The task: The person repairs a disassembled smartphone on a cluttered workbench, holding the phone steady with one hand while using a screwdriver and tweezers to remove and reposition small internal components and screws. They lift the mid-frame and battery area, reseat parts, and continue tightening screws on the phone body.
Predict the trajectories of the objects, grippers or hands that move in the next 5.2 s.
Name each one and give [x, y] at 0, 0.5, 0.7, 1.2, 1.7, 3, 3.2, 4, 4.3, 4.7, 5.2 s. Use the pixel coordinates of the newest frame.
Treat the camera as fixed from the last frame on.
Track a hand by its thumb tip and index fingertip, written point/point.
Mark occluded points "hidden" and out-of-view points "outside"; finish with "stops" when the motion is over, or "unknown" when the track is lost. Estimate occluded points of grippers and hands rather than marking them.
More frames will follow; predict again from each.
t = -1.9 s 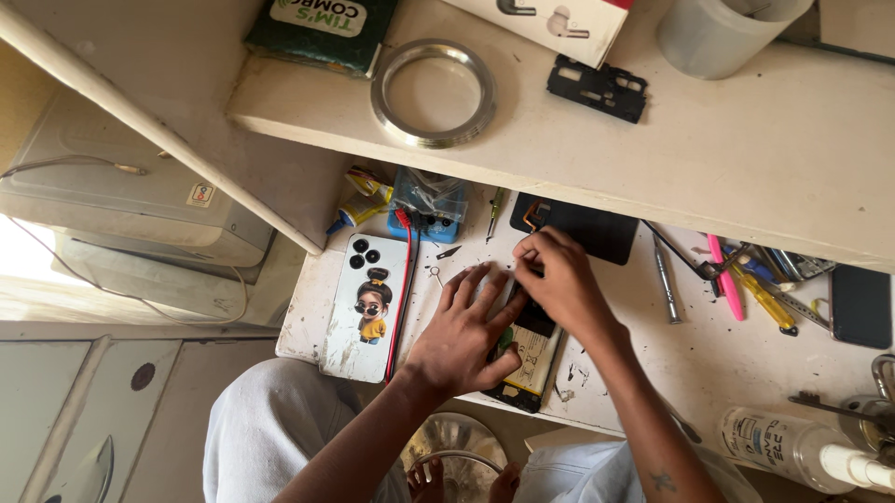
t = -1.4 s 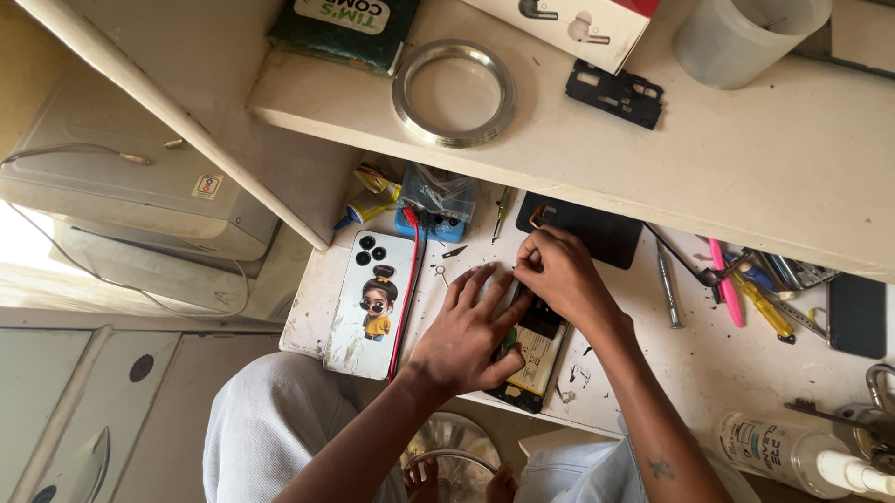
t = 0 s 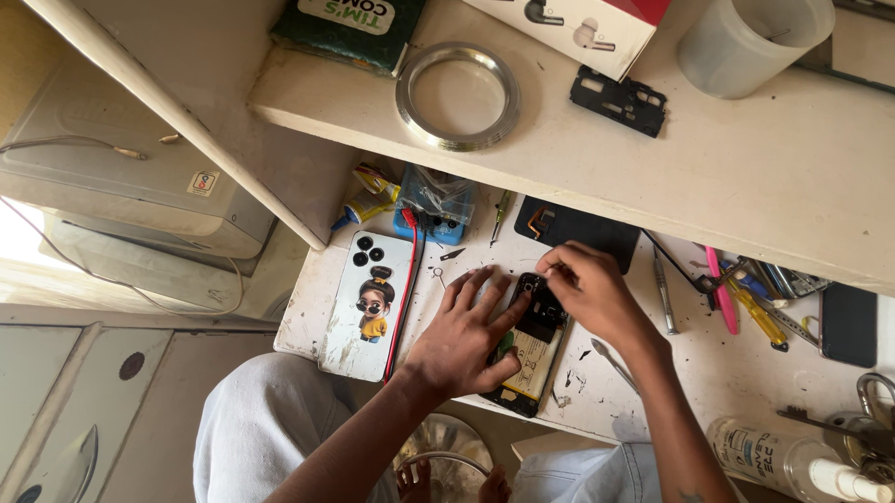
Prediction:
right hand: [545, 273]/[543, 271] [547, 293]/[527, 276] [551, 291]/[532, 274] [526, 280]/[527, 273] [526, 284]/[534, 278] [529, 278]/[535, 272] [530, 278]/[535, 272] [533, 280]/[540, 273] [532, 268]/[531, 261] [534, 264]/[539, 257] [538, 278]/[544, 272]

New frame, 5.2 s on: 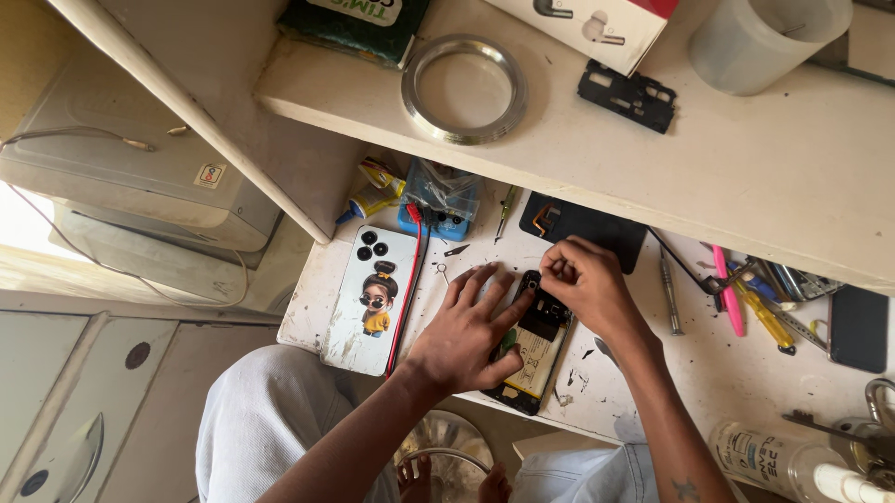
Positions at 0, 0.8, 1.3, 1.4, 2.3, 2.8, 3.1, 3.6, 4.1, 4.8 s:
tiny black phone component: [540, 277] [573, 283] [510, 297] [512, 294] [516, 299] [516, 299] [547, 281] [531, 279] stops
left hand: [520, 355]/[524, 289] [519, 354]/[523, 289] [509, 315]/[502, 288] [509, 313]/[504, 293] [508, 321]/[505, 302] [508, 321]/[506, 300] [515, 333]/[516, 299] [529, 341]/[524, 287] stops
right hand: [543, 276]/[549, 271] [572, 282]/[572, 281] [515, 297]/[514, 302] [520, 295]/[517, 302] [527, 296]/[526, 306] [522, 301]/[520, 309] [548, 279]/[548, 276] [537, 276]/[546, 270] [534, 275]/[545, 270] [536, 273]/[537, 272]

